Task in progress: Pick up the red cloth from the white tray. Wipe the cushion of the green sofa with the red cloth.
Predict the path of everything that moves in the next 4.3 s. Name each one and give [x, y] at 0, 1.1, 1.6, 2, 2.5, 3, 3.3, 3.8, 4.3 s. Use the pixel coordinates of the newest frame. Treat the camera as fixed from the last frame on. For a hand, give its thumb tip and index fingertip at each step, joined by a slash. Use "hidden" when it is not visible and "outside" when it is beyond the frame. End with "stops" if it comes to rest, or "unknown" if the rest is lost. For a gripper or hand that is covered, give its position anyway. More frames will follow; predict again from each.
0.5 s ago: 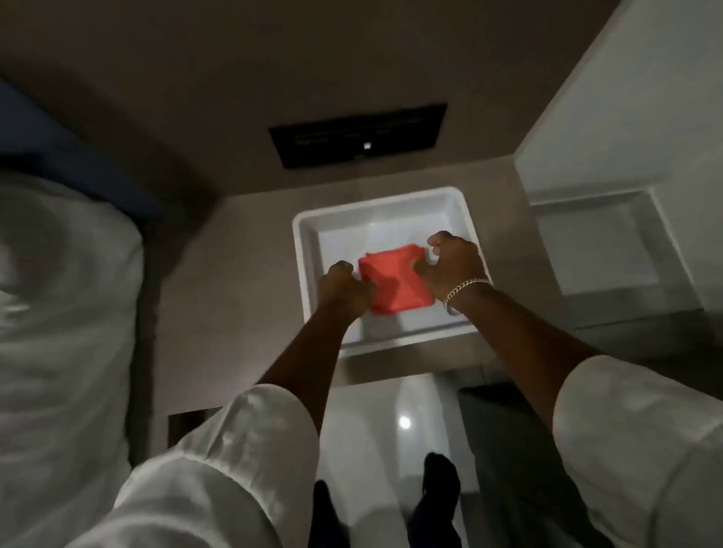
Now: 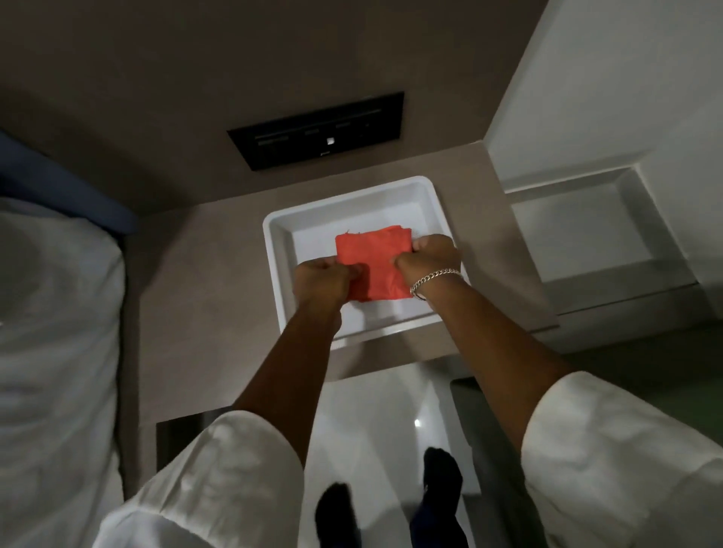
folded red cloth: [375, 263] outside outside outside outside outside outside outside outside
left hand: [364, 273]/[356, 266] outside outside outside outside outside outside outside outside
right hand: [404, 260]/[401, 261] outside outside outside outside outside outside outside outside

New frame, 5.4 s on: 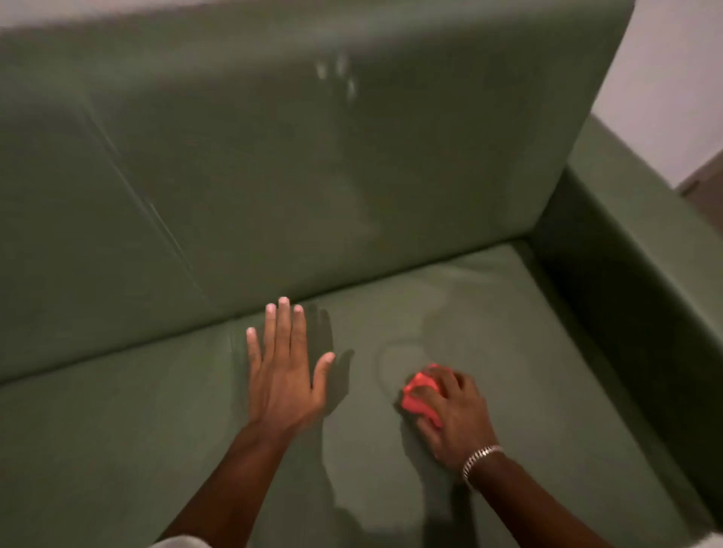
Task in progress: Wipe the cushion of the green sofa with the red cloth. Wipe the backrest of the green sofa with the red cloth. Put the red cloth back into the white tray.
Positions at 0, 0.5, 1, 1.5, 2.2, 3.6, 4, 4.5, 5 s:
folded red cloth: [425, 399] [340, 79] [326, 81] [363, 89] [47, 126] outside outside hidden hidden
left hand: [327, 352]/[294, 309] [215, 101]/[189, 18] [218, 101]/[192, 14] [213, 101]/[193, 22] outside outside outside unknown
right hand: [414, 415]/[405, 395] [315, 67]/[336, 39] [281, 72]/[320, 44] [323, 74]/[362, 51] [17, 122]/[22, 71] outside outside unknown

